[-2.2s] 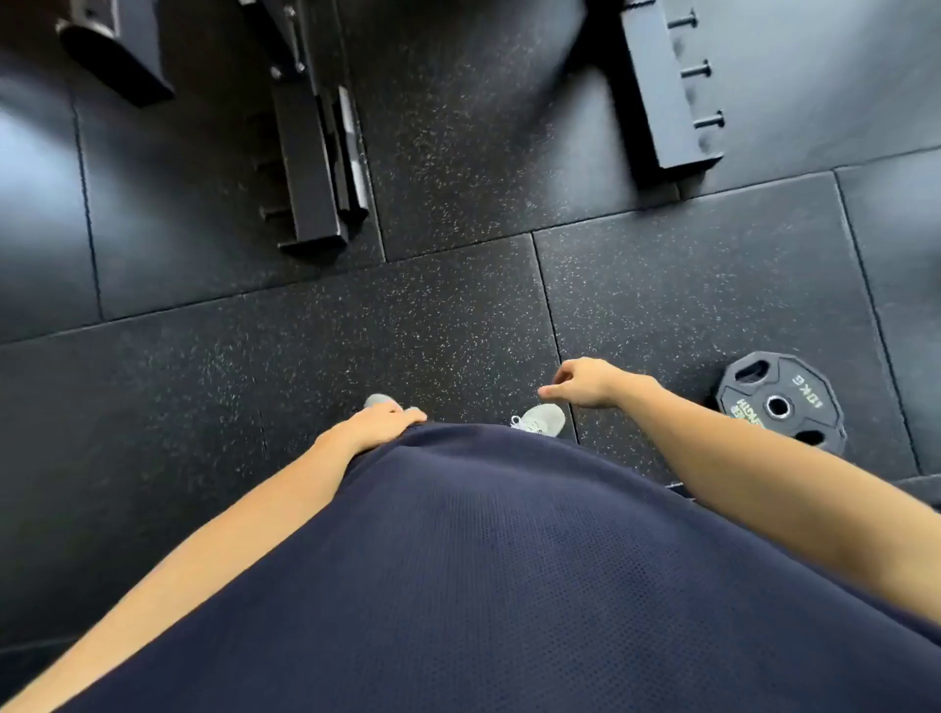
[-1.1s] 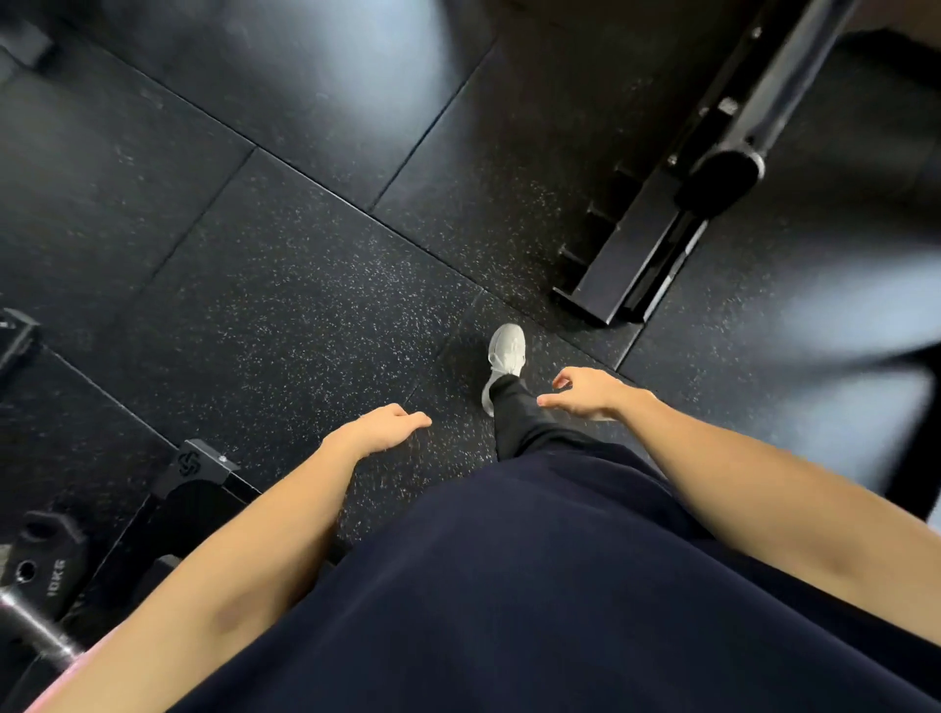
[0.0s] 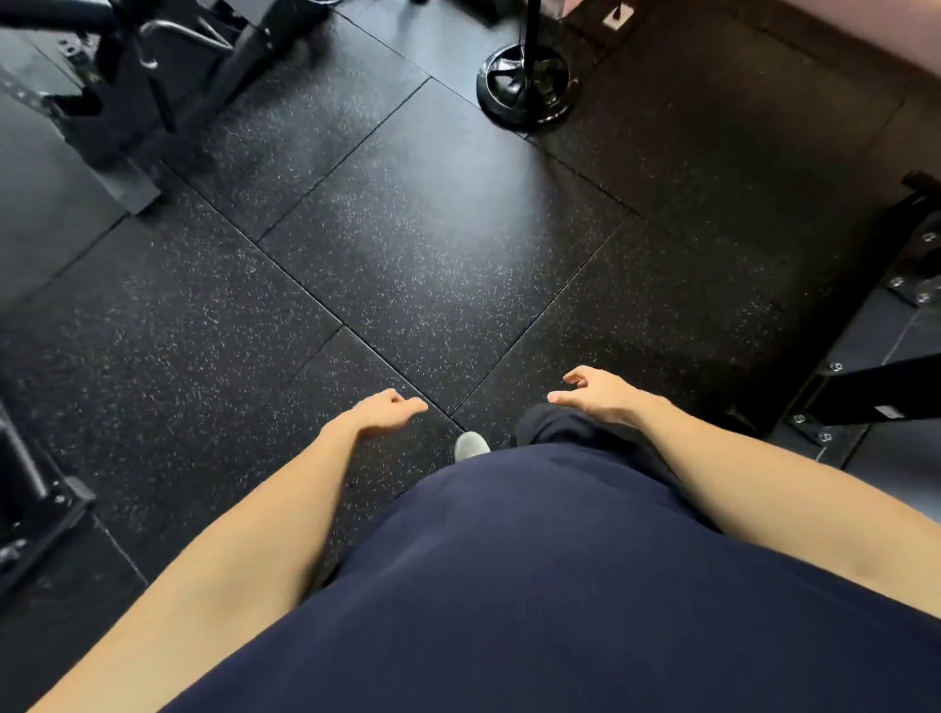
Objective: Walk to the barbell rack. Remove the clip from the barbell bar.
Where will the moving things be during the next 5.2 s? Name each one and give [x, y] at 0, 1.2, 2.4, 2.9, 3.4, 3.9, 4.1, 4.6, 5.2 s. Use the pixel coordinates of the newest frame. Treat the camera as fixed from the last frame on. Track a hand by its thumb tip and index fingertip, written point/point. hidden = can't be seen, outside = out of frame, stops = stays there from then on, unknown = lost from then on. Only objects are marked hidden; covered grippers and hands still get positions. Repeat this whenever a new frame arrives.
left hand: [429, 402]/[404, 418] [587, 1]/[578, 14] [834, 4]/[859, 36] outside unknown
right hand: [548, 397]/[564, 381] [630, 71]/[648, 102] [719, 72]/[740, 136] outside unknown

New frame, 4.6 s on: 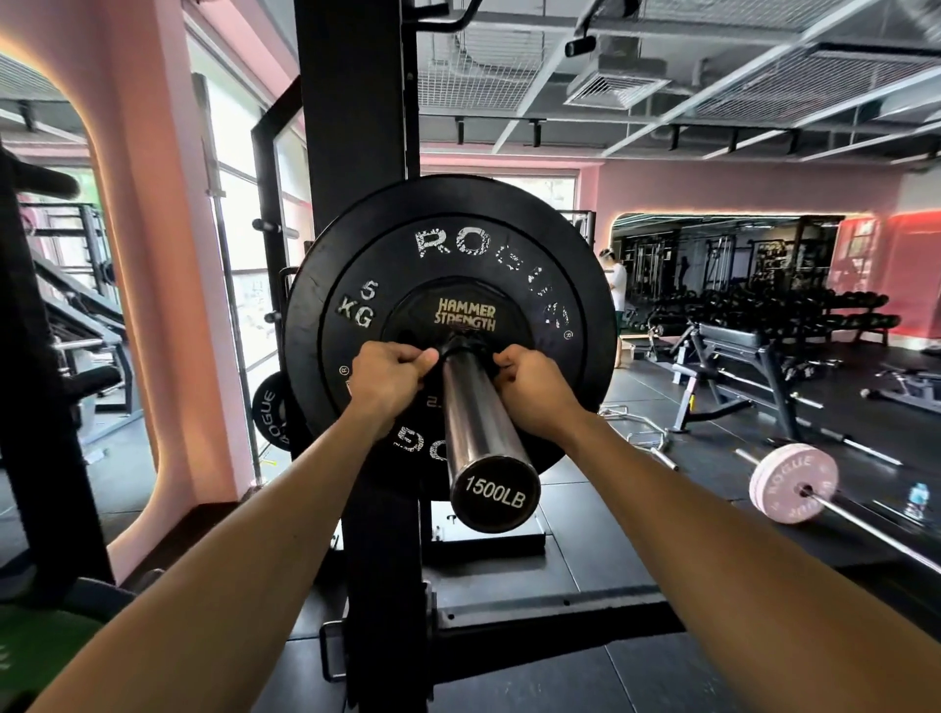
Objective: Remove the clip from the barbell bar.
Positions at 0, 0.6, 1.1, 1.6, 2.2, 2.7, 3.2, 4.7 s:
black barbell collar clip: [466, 356] [465, 357] [458, 352] [462, 350] [465, 353] [463, 353] [464, 366] outside
left hand: [435, 354]/[433, 359] [442, 338]/[434, 346] [434, 325]/[443, 347] [462, 325]/[448, 341] [460, 329]/[446, 344] [458, 327]/[447, 342] [452, 344]/[447, 371] outside
right hand: [505, 380]/[491, 359] [503, 391]/[488, 384] [458, 316]/[500, 343] [470, 322]/[487, 351] [461, 320]/[494, 351] [479, 319]/[485, 347] [506, 346]/[502, 368] outside

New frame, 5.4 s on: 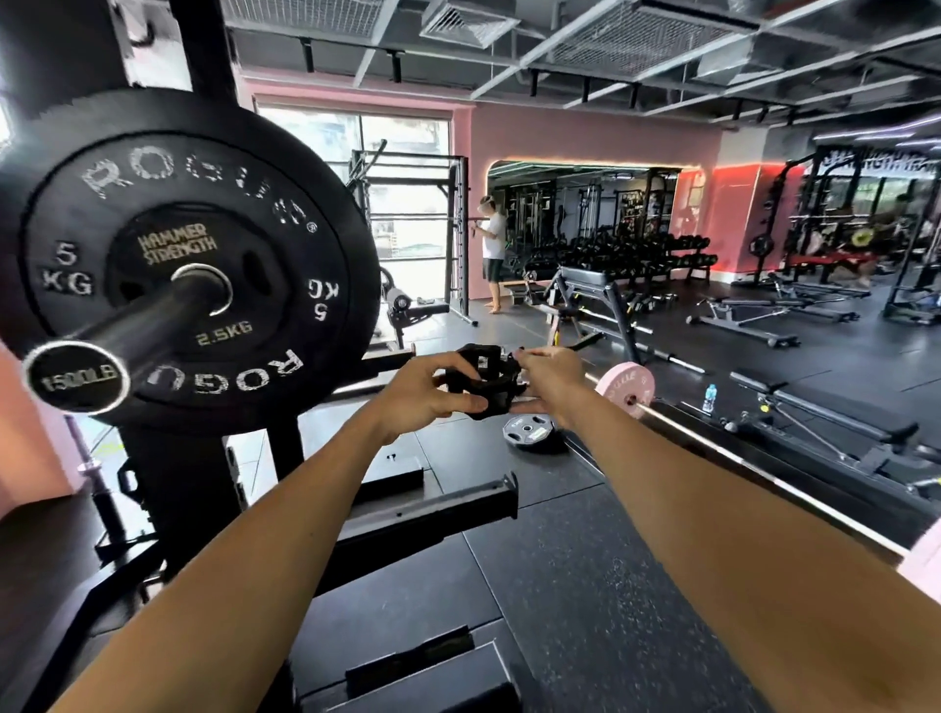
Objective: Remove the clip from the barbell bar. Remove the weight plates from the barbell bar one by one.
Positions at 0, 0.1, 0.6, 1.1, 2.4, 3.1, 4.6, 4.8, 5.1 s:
black barbell collar clip: [487, 381] [480, 382] [463, 425] [463, 473] [465, 489] stops
small black 2.5 kg Hammer Strength plate: [198, 288] [198, 288] [198, 288] [198, 288] [198, 288] [198, 288] [196, 295] [183, 309] [130, 354]
left hand: [484, 406]/[477, 384] [477, 409]/[471, 367] [459, 447]/[453, 414] [460, 491]/[454, 462] [456, 489]/[432, 452] [233, 471]/[203, 414] [132, 309]/[89, 273] [102, 318]/[66, 273] outside
right hand: [513, 358]/[513, 358] [505, 362]/[504, 360] [481, 417]/[482, 415] [477, 467]/[481, 463] [469, 479]/[480, 449] [280, 432]/[305, 370] [260, 290]/[280, 253] [247, 292]/[273, 274] [226, 317]/[255, 293]

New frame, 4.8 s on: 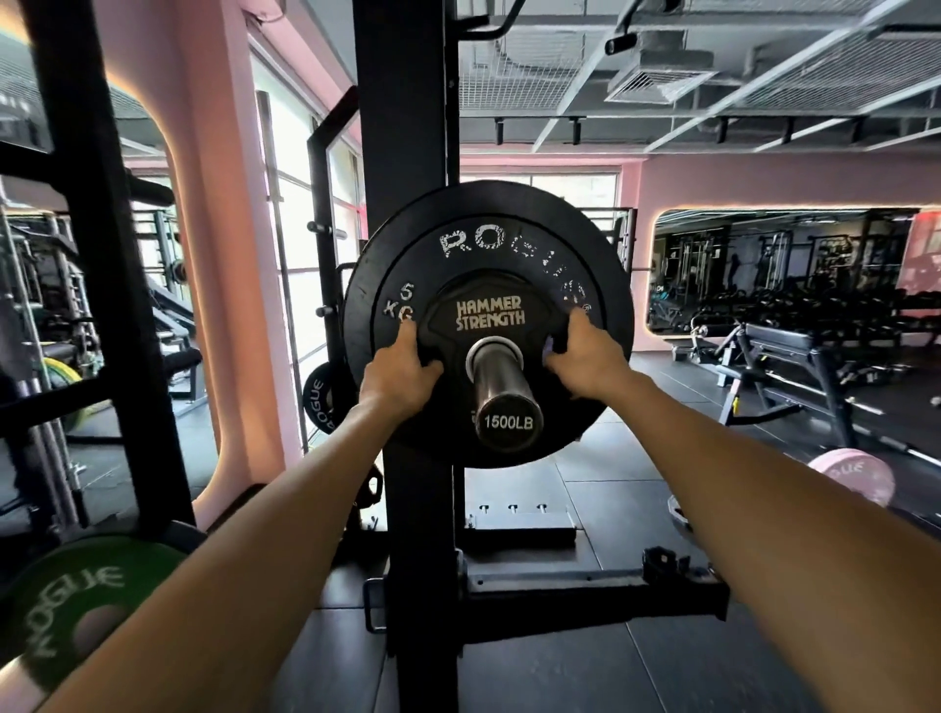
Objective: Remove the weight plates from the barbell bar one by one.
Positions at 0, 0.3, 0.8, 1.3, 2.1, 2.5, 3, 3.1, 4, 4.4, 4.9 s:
small black 2.5 kg Hammer Strength plate: [494, 360] [504, 400] [391, 432] outside outside outside outside outside [58, 170] [67, 174] [46, 170]
left hand: [436, 363]/[415, 325] [420, 385]/[400, 360] [191, 392]/[169, 345] outside outside outside outside outside [12, 154]/outside [20, 167]/[8, 141] outside
right hand: [546, 349]/[567, 334] [579, 378]/[597, 357] [552, 383]/[588, 347] outside outside outside outside outside [98, 164]/[121, 150] [106, 170]/[132, 154] [74, 232]/[102, 198]

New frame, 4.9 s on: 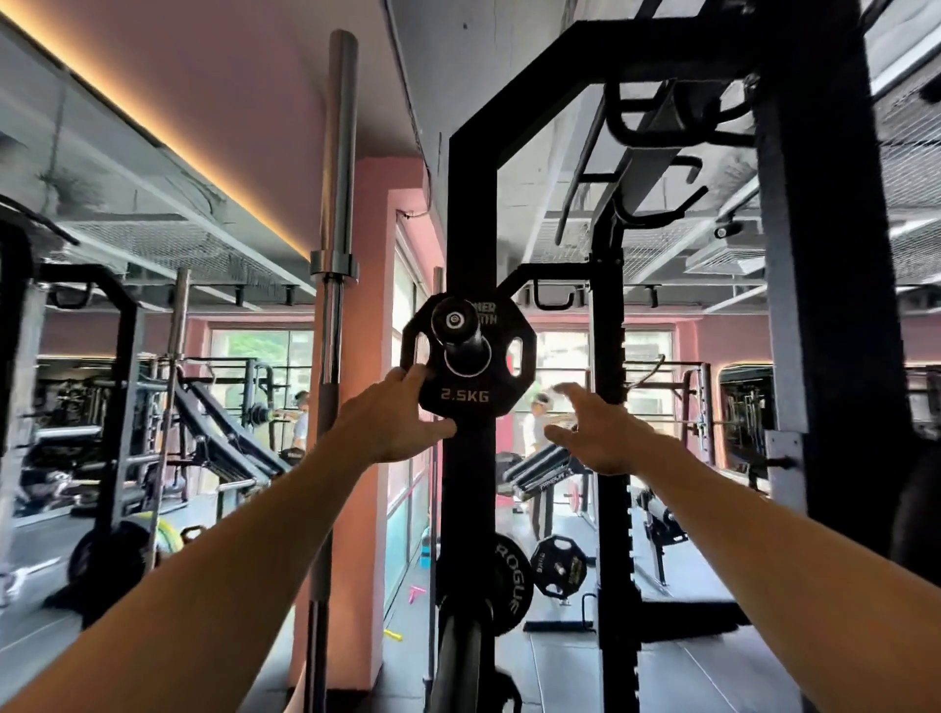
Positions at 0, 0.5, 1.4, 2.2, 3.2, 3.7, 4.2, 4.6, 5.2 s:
large black 5 kg Rogue plate: [920, 535] [920, 535] [920, 535] [920, 535] [924, 569] outside outside outside hidden
left hand: [461, 424]/[433, 376] [560, 540]/[493, 431] unknown
right hand: [547, 429]/[557, 387] [690, 507]/[680, 415] unknown

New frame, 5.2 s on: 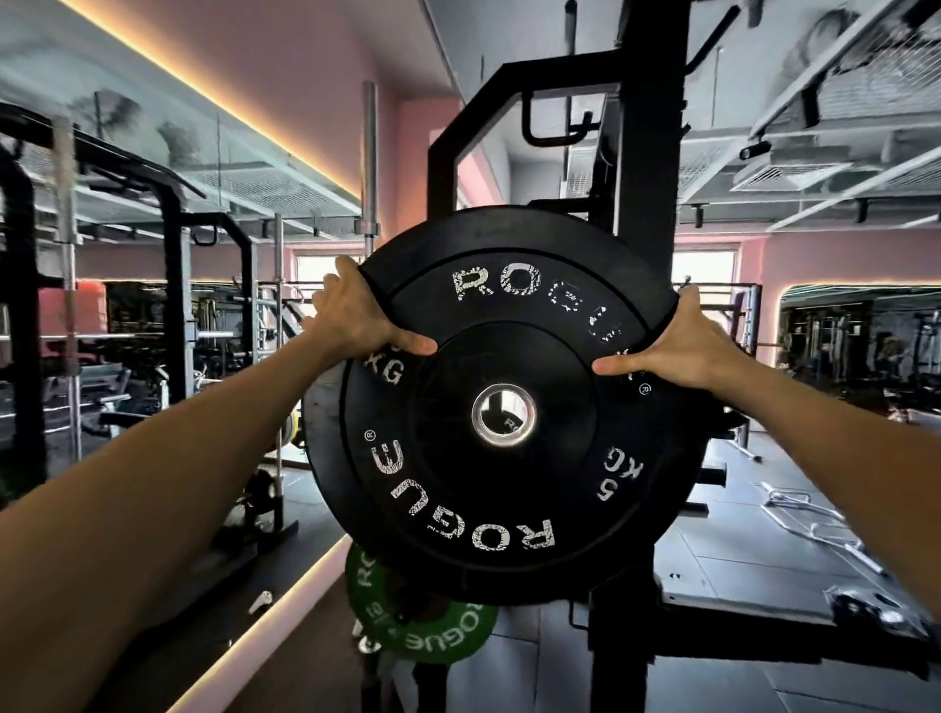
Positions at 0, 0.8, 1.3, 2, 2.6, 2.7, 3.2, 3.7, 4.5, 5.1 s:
large black 5 kg Rogue plate: [503, 413] [365, 403] [373, 406] [400, 417] [421, 405] [423, 402] stops
left hand: [438, 347]/[358, 279] [314, 355]/[273, 310] [333, 365]/[303, 326] [368, 386]/[342, 355] [395, 380]/[371, 352] [397, 379]/[372, 353] [403, 379]/[379, 353] [388, 377]/[383, 357] [383, 392]/[373, 371] [461, 404]/[443, 377]
right hand: [587, 366]/[651, 308] [417, 367]/[477, 327] [411, 375]/[464, 341] [429, 391]/[475, 367] [447, 387]/[489, 369] [448, 386]/[488, 367] [453, 384]/[494, 364] [459, 380]/[487, 358] [460, 394]/[485, 368] [543, 410]/[572, 369]

